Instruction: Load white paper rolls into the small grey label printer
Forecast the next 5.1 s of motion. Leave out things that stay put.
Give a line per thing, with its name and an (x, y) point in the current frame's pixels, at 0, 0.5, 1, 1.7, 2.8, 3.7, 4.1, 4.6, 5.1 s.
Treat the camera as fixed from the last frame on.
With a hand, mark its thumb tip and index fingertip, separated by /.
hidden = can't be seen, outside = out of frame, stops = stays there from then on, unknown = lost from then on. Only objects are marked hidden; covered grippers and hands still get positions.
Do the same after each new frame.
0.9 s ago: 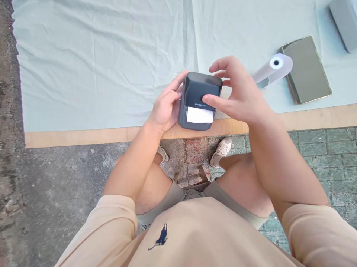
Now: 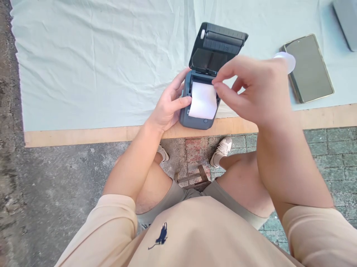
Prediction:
white paper roll with wide black core: (204, 99) (216, 79) (250, 76) (228, 89) stops
white paper roll with narrow core: (285, 62) (285, 62) (285, 62) (273, 65) (227, 70) (197, 99) (201, 104) (201, 113) (199, 113)
left hand: (190, 99)/(193, 70) (190, 92)/(193, 72) (191, 88)/(193, 70) (191, 88)/(192, 70) (192, 89)/(192, 70) (195, 105)/(195, 69) (193, 115)/(192, 68) (195, 111)/(195, 71) (188, 90)/(195, 76)
right hand: (220, 87)/(219, 86) (224, 89)/(216, 73) (230, 87)/(239, 78) (261, 78)/(294, 54) (217, 85)/(214, 56) (194, 113)/(202, 117) (231, 63)/(236, 39) (207, 99)/(204, 83) (207, 101)/(203, 85)

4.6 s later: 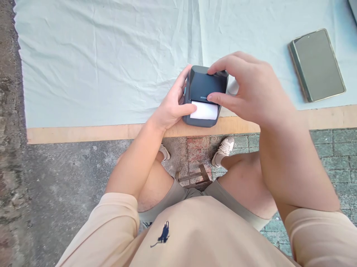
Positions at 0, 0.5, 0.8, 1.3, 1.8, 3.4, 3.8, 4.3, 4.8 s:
white paper roll with wide black core: (233, 86) (233, 86) (233, 86) (233, 86) (233, 86) (248, 60) (212, 91) (205, 99) (206, 106)
white paper roll with narrow core: (204, 111) (203, 111) (203, 111) (205, 97) (252, 48) hidden (283, 68) stops
left hand: (198, 108)/(199, 68) (192, 87)/(198, 72) (187, 91)/(195, 67) (192, 94)/(198, 66) (193, 91)/(199, 71) (195, 90)/(200, 70) (195, 91)/(201, 70) (201, 110)/(201, 68) (200, 118)/(188, 55)
right hand: (211, 97)/(208, 79) (211, 98)/(207, 82) (215, 110)/(206, 80) (215, 89)/(215, 89) (257, 67)/(251, 31) (235, 73)/(241, 36) (211, 93)/(209, 90) (201, 107)/(207, 109) (238, 55)/(231, 47)

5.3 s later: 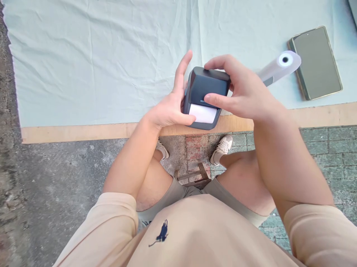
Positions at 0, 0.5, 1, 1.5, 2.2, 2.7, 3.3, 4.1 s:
small grey label printer: (205, 97) (206, 97) (204, 87) (206, 93) stops
white paper roll with wide black core: (202, 113) (203, 112) (203, 112) (208, 98) (264, 55) (254, 68) (245, 79) (245, 79)
white paper roll with narrow core: (280, 67) (280, 67) (280, 67) (280, 67) (280, 67) (280, 67) (280, 67) (262, 51)
left hand: (198, 119)/(189, 53) (190, 88)/(184, 53) (186, 85)/(185, 63) (196, 94)/(192, 67) (195, 90)/(191, 66) stops
right hand: (205, 98)/(204, 72) (210, 105)/(210, 74) (226, 75)/(236, 68) (212, 97)/(204, 85) (259, 75)/(265, 65) unknown

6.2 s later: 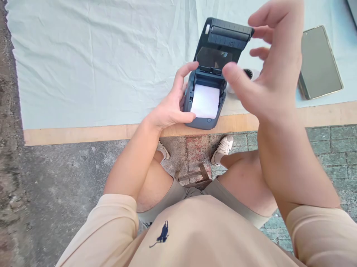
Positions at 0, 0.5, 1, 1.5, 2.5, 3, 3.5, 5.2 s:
white paper roll with narrow core: (205, 100) (206, 101) (205, 105) (279, 90) stops
left hand: (197, 122)/(197, 64) (201, 118)/(196, 62) (197, 121)/(197, 67) (197, 100)/(191, 61) (190, 88)/(186, 59) (189, 88)/(185, 68) (189, 94)/(184, 67) (189, 82)/(190, 70)
right hand: (228, 69)/(233, 39) (210, 100)/(213, 108) (233, 57)/(225, 59) (206, 97)/(198, 77) (212, 107)/(203, 86) (214, 106)/(203, 84) unknown

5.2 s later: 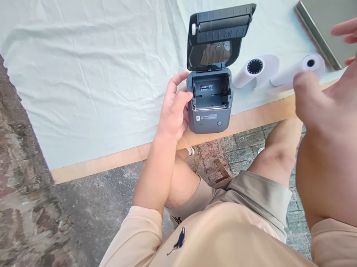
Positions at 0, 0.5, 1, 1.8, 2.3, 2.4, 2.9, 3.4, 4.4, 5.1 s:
small grey label printer: (210, 95) (210, 95) (208, 96) (214, 98) (215, 104) (214, 103) (215, 102) (215, 98) (213, 95) (212, 93)
white paper roll with wide black core: (251, 72) (297, 53) (253, 83) (214, 109) (214, 122) (214, 122) (214, 122) (214, 122) (318, 68) (251, 82)
left hand: (191, 89)/(189, 76) (192, 87)/(190, 76) (192, 86)/(191, 76) (208, 123)/(190, 61) (208, 103)/(189, 60) (193, 96)/(189, 64) (195, 99)/(204, 83) (193, 97)/(201, 82) (199, 85)/(204, 76) (198, 85)/(203, 74)
right hand: (281, 83)/(308, 38) (256, 79)/(265, 36) unknown

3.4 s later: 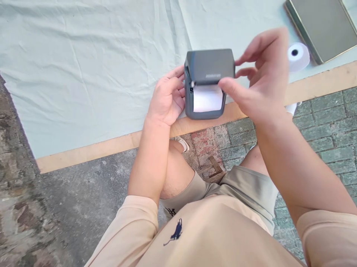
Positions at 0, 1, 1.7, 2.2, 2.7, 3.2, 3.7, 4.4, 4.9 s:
white paper roll with wide black core: (208, 98) (297, 38) (240, 63) stops
white paper roll with narrow core: (297, 57) (297, 57) (297, 57) (298, 56) (276, 57) (207, 77) (206, 90) (206, 103) (205, 104)
left hand: (186, 82)/(195, 67) (192, 70)/(198, 61) (192, 70)/(197, 59) (193, 70)/(200, 62) (194, 70)/(198, 65) (191, 68)/(195, 67) (197, 94)/(183, 48) (204, 97)/(186, 50) (183, 84)/(187, 61)
right hand: (225, 78)/(243, 58) (292, 34)/(275, 5) (248, 78)/(254, 36) (280, 74)/(317, 42) (253, 78)/(290, 6) (218, 79)/(210, 79) (204, 106)/(211, 109) (205, 89)/(198, 55) (208, 91)/(200, 59)

